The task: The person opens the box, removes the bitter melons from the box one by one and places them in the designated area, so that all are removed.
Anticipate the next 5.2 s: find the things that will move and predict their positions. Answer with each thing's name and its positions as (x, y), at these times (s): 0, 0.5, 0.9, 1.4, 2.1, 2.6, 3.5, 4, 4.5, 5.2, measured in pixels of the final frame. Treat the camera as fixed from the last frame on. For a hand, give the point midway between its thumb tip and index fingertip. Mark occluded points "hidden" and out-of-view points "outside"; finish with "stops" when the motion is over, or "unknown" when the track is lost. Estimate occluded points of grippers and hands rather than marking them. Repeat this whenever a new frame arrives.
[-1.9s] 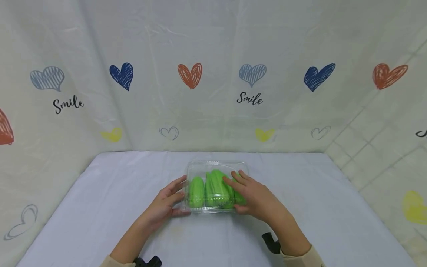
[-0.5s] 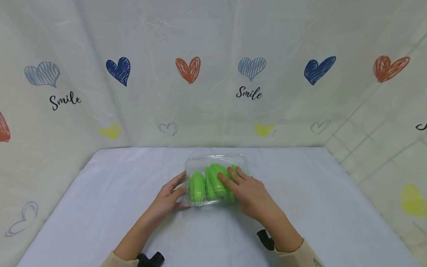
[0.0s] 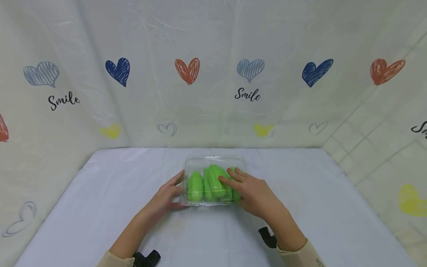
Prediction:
clear plastic clamshell box: (215, 182) (215, 181) (214, 181) (216, 182) (216, 182) (216, 182) (217, 179) (217, 177) (217, 175) (216, 172)
right hand: (239, 186) (230, 190) (233, 186) (236, 181) (245, 169) (247, 162) (253, 151) (256, 145) (256, 140) (255, 135)

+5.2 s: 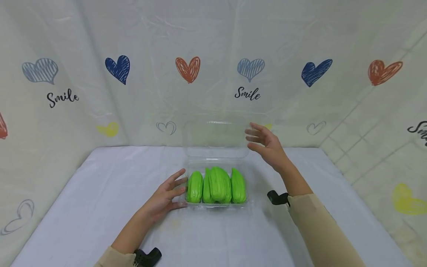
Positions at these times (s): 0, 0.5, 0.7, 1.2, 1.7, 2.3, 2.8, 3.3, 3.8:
right hand: (255, 134) (254, 133) (253, 134) (253, 134) (251, 136) (251, 138) (251, 139) (251, 142) (251, 147)

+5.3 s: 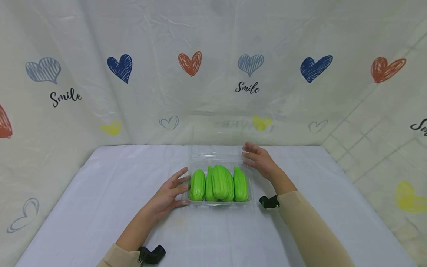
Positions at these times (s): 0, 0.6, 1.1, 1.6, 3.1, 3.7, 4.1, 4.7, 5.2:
right hand: (251, 149) (250, 152) (250, 153) (249, 151) (234, 158) (226, 169) (224, 171) (220, 174) (221, 176)

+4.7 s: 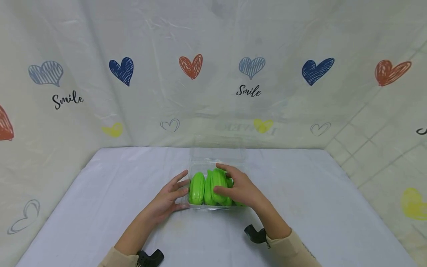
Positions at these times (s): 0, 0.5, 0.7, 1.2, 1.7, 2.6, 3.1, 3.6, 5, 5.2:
green bitter melon: (219, 185) (219, 186) (221, 185) (225, 180) (229, 175) (241, 165) (246, 163) (252, 162) (261, 154) (261, 155)
right hand: (220, 177) (221, 179) (222, 178) (227, 174) (234, 169) (245, 159) (250, 157) (256, 155) (267, 148) (268, 148)

